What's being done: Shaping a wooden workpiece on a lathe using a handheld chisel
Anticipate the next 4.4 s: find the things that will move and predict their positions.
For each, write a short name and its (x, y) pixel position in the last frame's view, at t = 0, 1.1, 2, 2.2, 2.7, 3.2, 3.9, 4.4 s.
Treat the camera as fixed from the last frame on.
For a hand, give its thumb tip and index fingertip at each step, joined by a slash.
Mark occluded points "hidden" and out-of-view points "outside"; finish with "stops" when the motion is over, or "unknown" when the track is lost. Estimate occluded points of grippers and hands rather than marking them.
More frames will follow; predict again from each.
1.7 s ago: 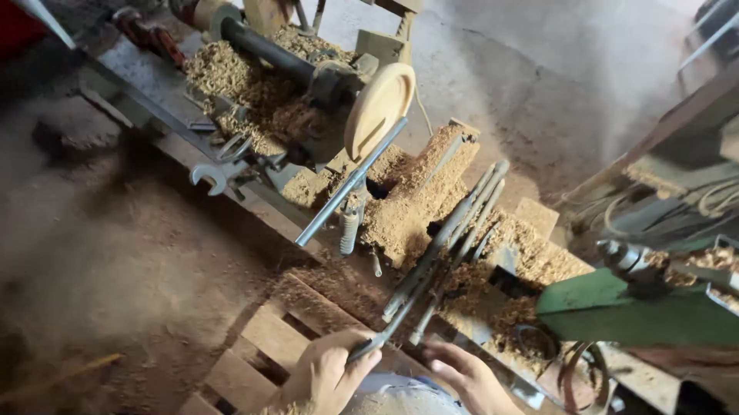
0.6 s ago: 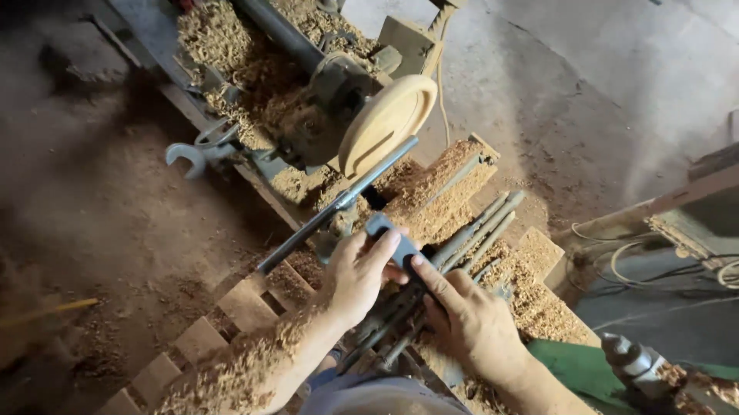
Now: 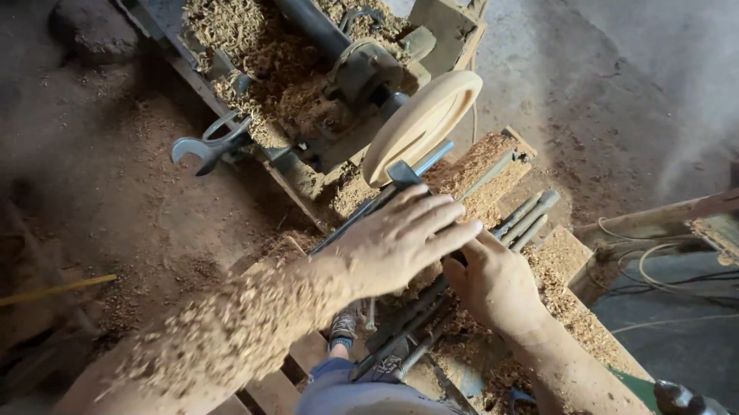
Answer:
wide flat chisel with black handle: (436, 219) (434, 212) (434, 212) (435, 212) (437, 210) (440, 208) (443, 205) (445, 203)
left hand: (428, 242)/(477, 222) (437, 207)/(458, 208) (426, 223)/(453, 216) (428, 224)/(454, 217) (440, 219)/(457, 211) (450, 211)/(466, 206) (445, 209)/(468, 197) (456, 201)/(469, 195)
right hand: (449, 259)/(455, 241) (447, 248)/(448, 232) (445, 245)/(452, 236) (446, 243)/(452, 236) (451, 243)/(459, 238) (453, 237)/(462, 233) (456, 237)/(464, 229) (458, 235)/(465, 224)

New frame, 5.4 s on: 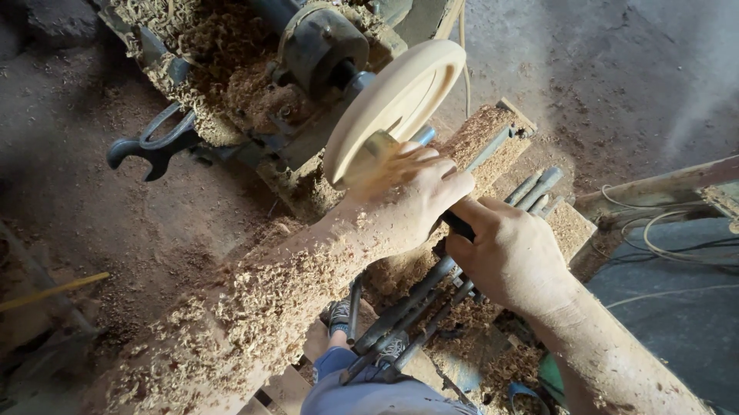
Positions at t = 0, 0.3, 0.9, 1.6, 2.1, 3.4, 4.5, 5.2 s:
wide flat chisel with black handle: (430, 198) (432, 196) (437, 191) (441, 186) (440, 186) (427, 201) (412, 214) (412, 222)
left hand: (427, 241)/(460, 196) (431, 215)/(466, 186) (465, 187)/(475, 175) (471, 205)/(479, 167) (462, 218)/(482, 167) (424, 205)/(459, 199) (407, 221)/(447, 207) (404, 228)/(437, 223)
right hand: (445, 232)/(461, 227) (450, 232)/(461, 224) (457, 230)/(465, 217) (459, 223)/(472, 217) (455, 226)/(467, 218) (444, 237)/(453, 228) (427, 257)/(434, 239) (427, 263)/(431, 248)

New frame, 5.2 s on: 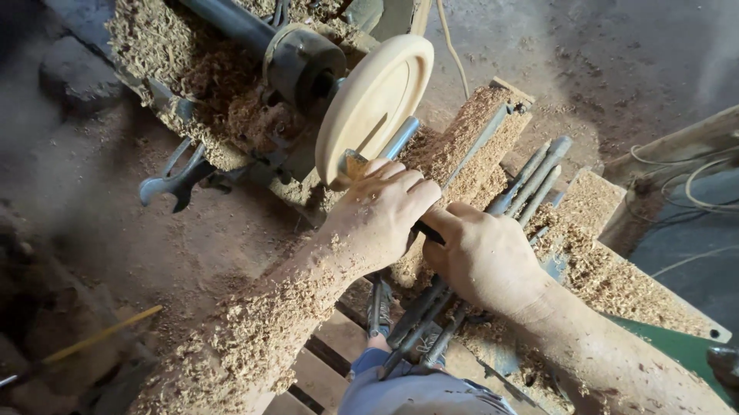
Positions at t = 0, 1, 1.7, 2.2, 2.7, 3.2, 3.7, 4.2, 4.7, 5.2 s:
left hand: (400, 215)/(429, 205) (404, 218)/(430, 213) (415, 204)/(433, 207) (411, 216)/(431, 210) (417, 222)/(442, 210) (412, 226)/(427, 214) (411, 227)/(431, 212) (412, 221)/(431, 210) (412, 220)/(432, 207) (405, 223)/(429, 205)
right hand: (427, 246)/(430, 231) (429, 256)/(433, 239) (436, 262)/(424, 236) (426, 261)/(434, 245) (430, 267)/(437, 246) (429, 263)/(436, 245) (429, 262)/(435, 241) (433, 259)/(432, 238) (430, 262)/(434, 243) (427, 261)/(437, 244)

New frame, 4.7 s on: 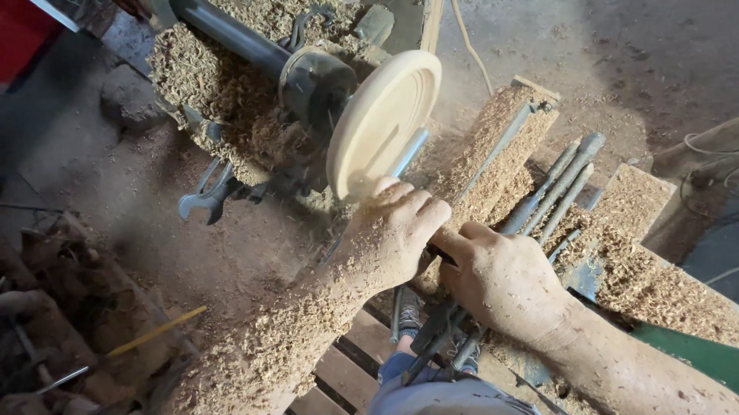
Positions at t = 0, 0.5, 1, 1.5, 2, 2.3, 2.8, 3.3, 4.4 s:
left hand: (422, 231)/(440, 219) (416, 234)/(438, 216) (420, 234)/(438, 217) (420, 234)/(441, 214) (421, 233)/(442, 216) (428, 221)/(441, 221) (424, 231)/(444, 212) (435, 215)/(447, 222) (434, 210)/(449, 203)
right hand: (442, 273)/(446, 253) (439, 271)/(449, 254) (442, 270)/(448, 252) (439, 269)/(450, 254) (443, 275)/(445, 254) (447, 273)/(456, 259) (443, 272)/(450, 255) (436, 266)/(443, 250) (487, 284)/(444, 247)

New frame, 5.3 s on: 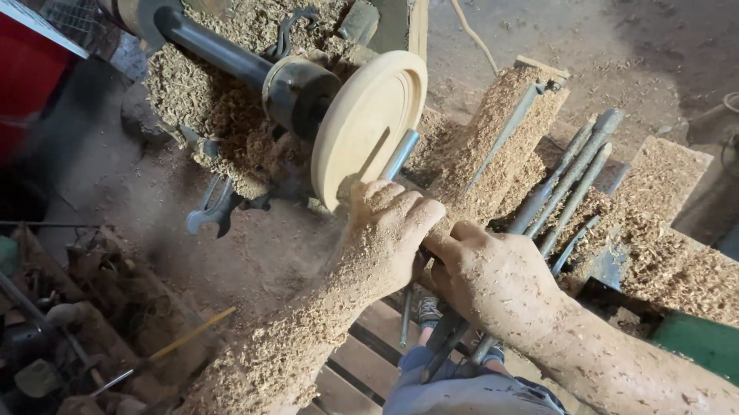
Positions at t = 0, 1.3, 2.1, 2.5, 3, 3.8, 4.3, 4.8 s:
wide flat chisel with black handle: (409, 236) (611, 311) (605, 299) stops
narrow flat chisel with black handle: hidden (598, 291) (587, 281) (586, 277) (579, 307) (500, 285) (475, 237) (458, 196)
left hand: (410, 235)/(429, 223) (460, 247)/(470, 246) (455, 255)/(450, 253) (452, 257)/(447, 249) (480, 319)/(522, 335) (453, 283)/(464, 262) (431, 239)/(440, 222) (415, 187)/(424, 191)
right hand: (430, 263)/(434, 252) (587, 326)/(628, 305) (542, 267)/(556, 277) (573, 291)/(560, 280) (579, 340)/(567, 340) (568, 349)/(564, 310) (558, 296)/(538, 254) (538, 231)/(494, 178)

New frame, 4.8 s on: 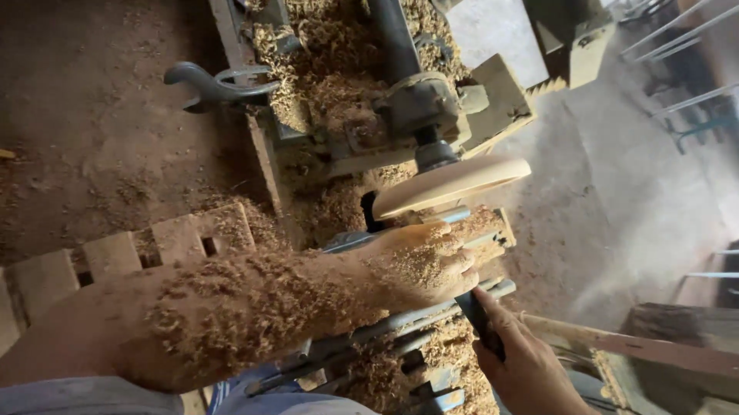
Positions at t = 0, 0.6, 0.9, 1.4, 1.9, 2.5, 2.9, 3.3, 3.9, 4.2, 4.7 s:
narrow flat chisel with black handle: (457, 288) (451, 293) (450, 291) (448, 291) (451, 289) (457, 289) (457, 288) (437, 293) (448, 291) (433, 291) (455, 286)
left hand: (464, 268)/(461, 273) (480, 267)/(468, 268) (480, 269)/(464, 269) (467, 270)/(463, 265) (477, 270)/(463, 266) (484, 271)/(461, 272) (480, 266)/(463, 269) (435, 282)/(437, 266) (451, 278)/(466, 271) (372, 258)/(379, 234) (474, 275)/(490, 273)
right hand: (480, 350)/(480, 292) (471, 342)/(458, 294) (466, 337)/(458, 292) (466, 334)/(457, 293) (469, 332)/(458, 290) (473, 325)/(462, 283) (476, 324)/(461, 286) (464, 332)/(455, 289) (464, 332)/(451, 291) (466, 331)/(457, 286) (470, 322)/(456, 282)

